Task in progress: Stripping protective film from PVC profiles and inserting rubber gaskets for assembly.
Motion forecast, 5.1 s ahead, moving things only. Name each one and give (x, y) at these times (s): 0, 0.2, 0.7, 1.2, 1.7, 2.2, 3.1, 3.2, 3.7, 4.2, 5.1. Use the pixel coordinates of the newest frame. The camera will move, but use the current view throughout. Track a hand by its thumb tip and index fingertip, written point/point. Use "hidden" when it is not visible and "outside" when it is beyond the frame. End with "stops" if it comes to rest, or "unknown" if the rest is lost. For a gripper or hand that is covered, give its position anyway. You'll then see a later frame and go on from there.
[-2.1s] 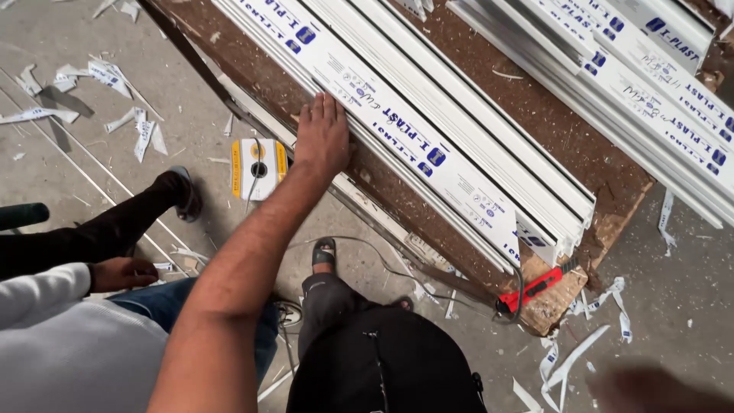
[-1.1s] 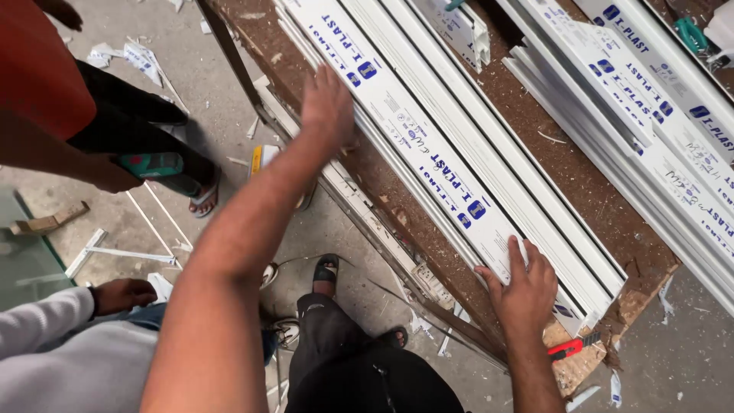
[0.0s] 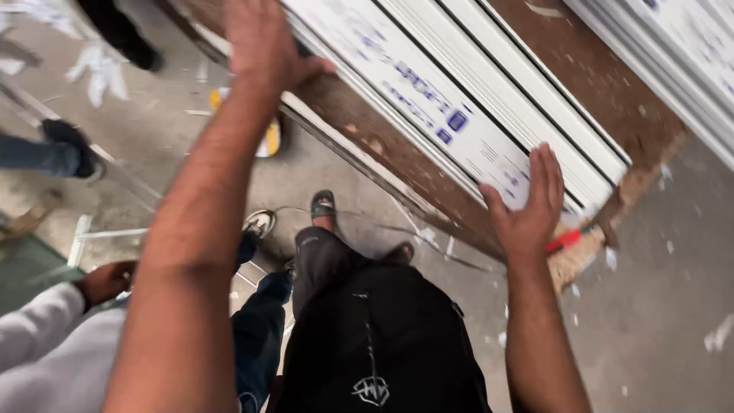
red utility knife: (565, 240) (565, 240) (566, 283) (555, 276) (631, 326) (584, 319) (535, 240) (538, 239) (556, 319) (541, 301) (541, 295)
white I-Plast PVC profile: (419, 92) (419, 92) (419, 92) (436, 141) (457, 153) (442, 143) (439, 146) (451, 144) (513, 177) stops
gray gasket strip: (459, 260) (459, 260) (459, 260) (459, 260) (459, 260) (459, 260) (459, 260) (459, 260) (490, 290) (503, 269) (521, 272)
left hand: (335, 75)/outside (346, 114)/(279, 23) (461, 218)/(431, 154) (503, 260)/(535, 211) (529, 286)/(559, 232) (522, 263)/(552, 249) (490, 225)/(514, 195) (494, 229)/(515, 192) (586, 285)/(574, 270) (575, 297)/(584, 284) (581, 287)/(598, 286)
right hand: (485, 198)/(529, 165) (501, 258)/(553, 235) (584, 277)/(609, 272) (569, 280)/(596, 263) (649, 326)/(643, 309) (573, 316)/(583, 294) (514, 248)/(537, 225) (521, 247)/(543, 226) (548, 319)/(539, 324) (538, 304)/(531, 303) (539, 295)/(533, 301)

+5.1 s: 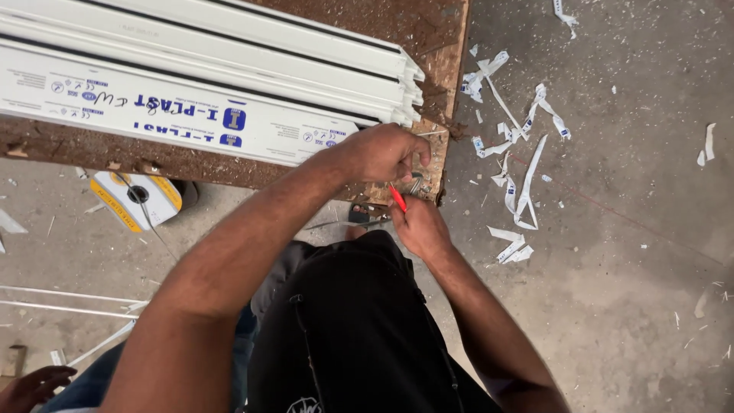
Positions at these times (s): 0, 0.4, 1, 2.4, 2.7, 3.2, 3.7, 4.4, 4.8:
red utility knife: (399, 201) (403, 199) (423, 204) (413, 176) (353, 175) (365, 169) (435, 218) (407, 207) (402, 200)
white I-Plast PVC profile: (161, 115) (161, 115) (161, 115) (136, 142) (124, 128) (168, 122) (155, 129) stops
gray gasket strip: (413, 185) (408, 181) (411, 179) (403, 229) (403, 229) (403, 229) (403, 229) (410, 190) (414, 187)
left hand: (406, 174)/(422, 163) (406, 174)/(416, 163) (391, 171)/(393, 161) (314, 212)/(314, 190) (318, 218)/(289, 181) (309, 215)/(280, 175) (338, 218)/(340, 194) (408, 188)/(416, 174) (415, 189)/(423, 173)
right hand: (390, 203)/(397, 211) (397, 207)/(401, 210) (410, 206)/(417, 206) (381, 200)/(388, 168) (329, 201)/(336, 153) (342, 197)/(354, 156) (437, 220)/(431, 220) (405, 215)/(403, 202) (404, 207)/(399, 191)

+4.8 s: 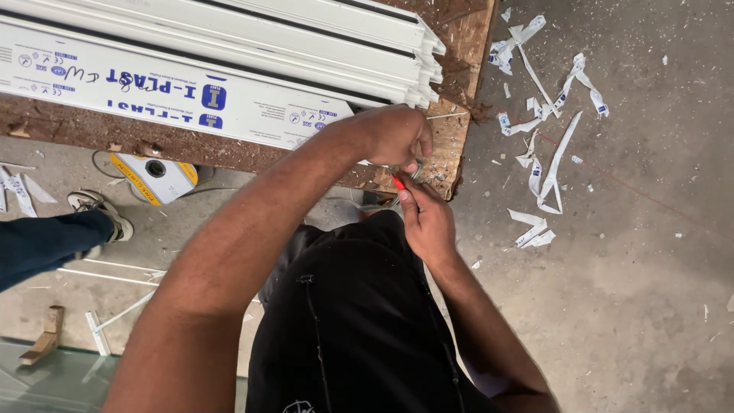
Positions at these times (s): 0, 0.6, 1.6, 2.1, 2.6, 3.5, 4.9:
red utility knife: (400, 184) (468, 241) (283, 212) (272, 208) (286, 162) (271, 177) (262, 184)
white I-Plast PVC profile: (143, 92) (143, 92) (177, 92) (174, 90) (176, 84) (213, 128) (185, 96)
gray gasket strip: (415, 170) (396, 183) (165, 203) (141, 150) (136, 136) (174, 189) (199, 190)
left hand: (414, 172)/(424, 155) (399, 198)/(402, 191) (134, 134)/(98, 133) (117, 136)/(90, 133) (135, 121)/(78, 113) (100, 131)/(130, 127) (155, 176)/(191, 166)
right hand: (402, 191)/(398, 174) (441, 225)/(442, 218) (268, 209)/(278, 203) (258, 207)/(268, 203) (274, 173)/(253, 133) (251, 220)/(254, 159) (220, 176)/(227, 152)

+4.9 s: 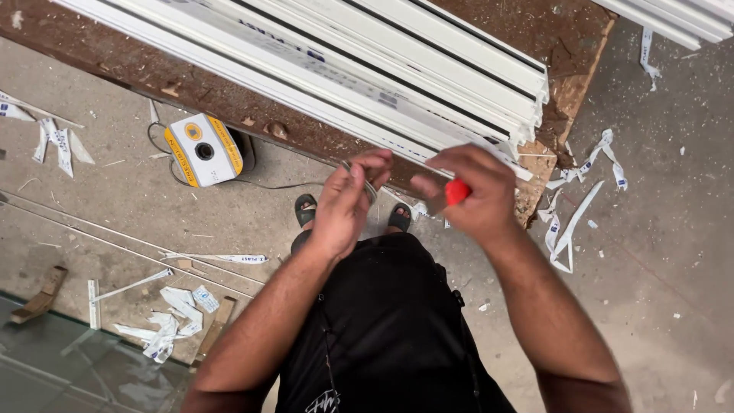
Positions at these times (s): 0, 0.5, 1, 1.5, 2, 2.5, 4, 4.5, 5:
red utility knife: (455, 193) (582, 250) (557, 206) (555, 203) (562, 196) (547, 199) (571, 206) (641, 141) (645, 123)
white I-Plast PVC profile: (298, 92) (298, 92) (304, 112) (295, 102) (292, 96) (301, 73) (307, 108) (311, 99) (300, 94)
gray gasket strip: (367, 187) (502, 221) (478, 204) (472, 207) (472, 208) (480, 216) (502, 219) (571, 210) (554, 180)
left hand: (357, 167)/(383, 165) (504, 221)/(510, 193) (533, 188)/(538, 173) (531, 189)/(535, 172) (513, 178)/(533, 167) (516, 183)/(528, 170) (406, 136)/(407, 112) (441, 144)/(464, 129) (422, 134)/(465, 125)
right hand: (413, 178)/(429, 159) (550, 229)/(556, 222) (554, 197)/(558, 183) (544, 196)/(549, 180) (543, 189)/(558, 174) (509, 195)/(544, 165) (544, 207)/(563, 189) (615, 154)/(632, 138) (611, 143)/(624, 113)

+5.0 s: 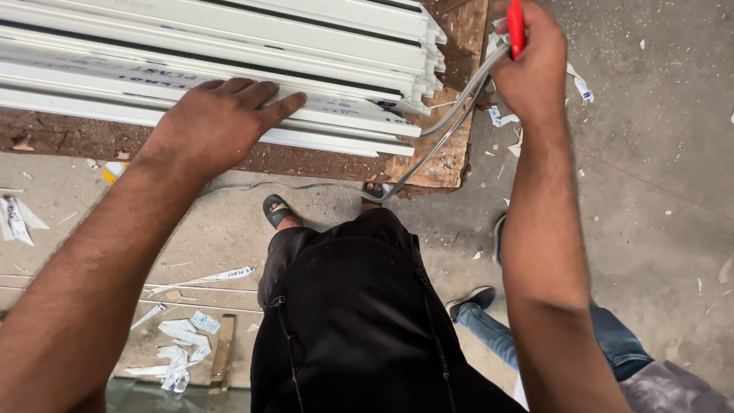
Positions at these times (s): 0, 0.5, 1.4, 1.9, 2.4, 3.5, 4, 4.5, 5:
red utility knife: (516, 25) (536, 69) (543, 107) (395, 137) (408, 136) (341, 131) (346, 142) (357, 145) (279, 133)
white I-Plast PVC profile: (178, 92) (183, 96) (210, 98) (199, 82) (159, 93) (116, 125) (79, 130) (97, 123) (61, 144)
gray gasket strip: (459, 115) (483, 132) (490, 112) (331, 206) stops
left hand: (248, 118)/(297, 92) (291, 121)/(311, 95) (287, 113)/(305, 93) (295, 114)/(277, 91) (176, 98)/(192, 63) (212, 142)/(161, 99) (195, 144)/(142, 96) (202, 146)/(152, 104) (209, 153)/(159, 108)
right hand: (489, 60)/(490, 21) (511, 86)/(531, 81) (524, 92)/(538, 72) (370, 161)/(378, 97) (389, 155)/(388, 111) (315, 135)/(333, 129) (329, 150)/(310, 125) (326, 146)/(350, 141) (260, 140)/(278, 133)

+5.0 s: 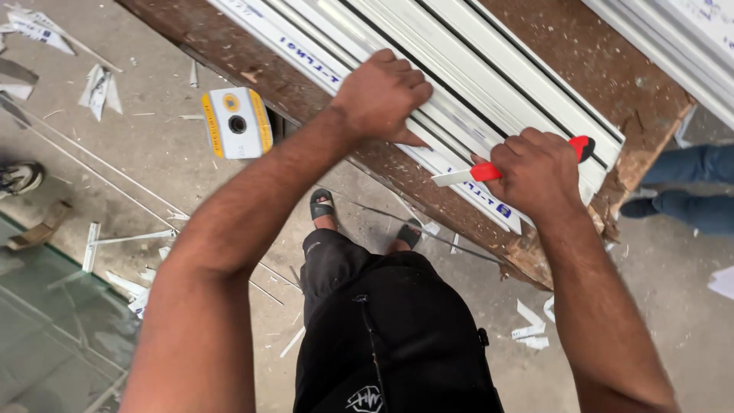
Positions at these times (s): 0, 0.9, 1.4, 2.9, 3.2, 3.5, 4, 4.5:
red utility knife: (505, 168) (506, 172) (502, 179) (530, 286) (523, 269) (526, 257) (537, 251) (537, 255)
white I-Plast PVC profile: (384, 92) (365, 81) (346, 66) (429, 96) stops
gray gasket strip: (442, 239) (442, 239) (442, 239) (548, 240) (550, 229) (540, 228) (543, 237) (554, 236)
left hand: (423, 147)/(410, 91) (422, 152)/(412, 98) (420, 151)/(423, 94) (566, 237)/(580, 238) (563, 233)/(582, 231) (571, 236)/(587, 229) (576, 239)/(590, 231) (585, 234)/(600, 228)
right hand: (480, 162)/(504, 166) (492, 171)/(495, 155) (490, 186)/(489, 156) (525, 292)/(526, 287) (517, 266)/(518, 268) (521, 255)/(522, 255) (532, 245)/(528, 255) (536, 246)/(532, 252)

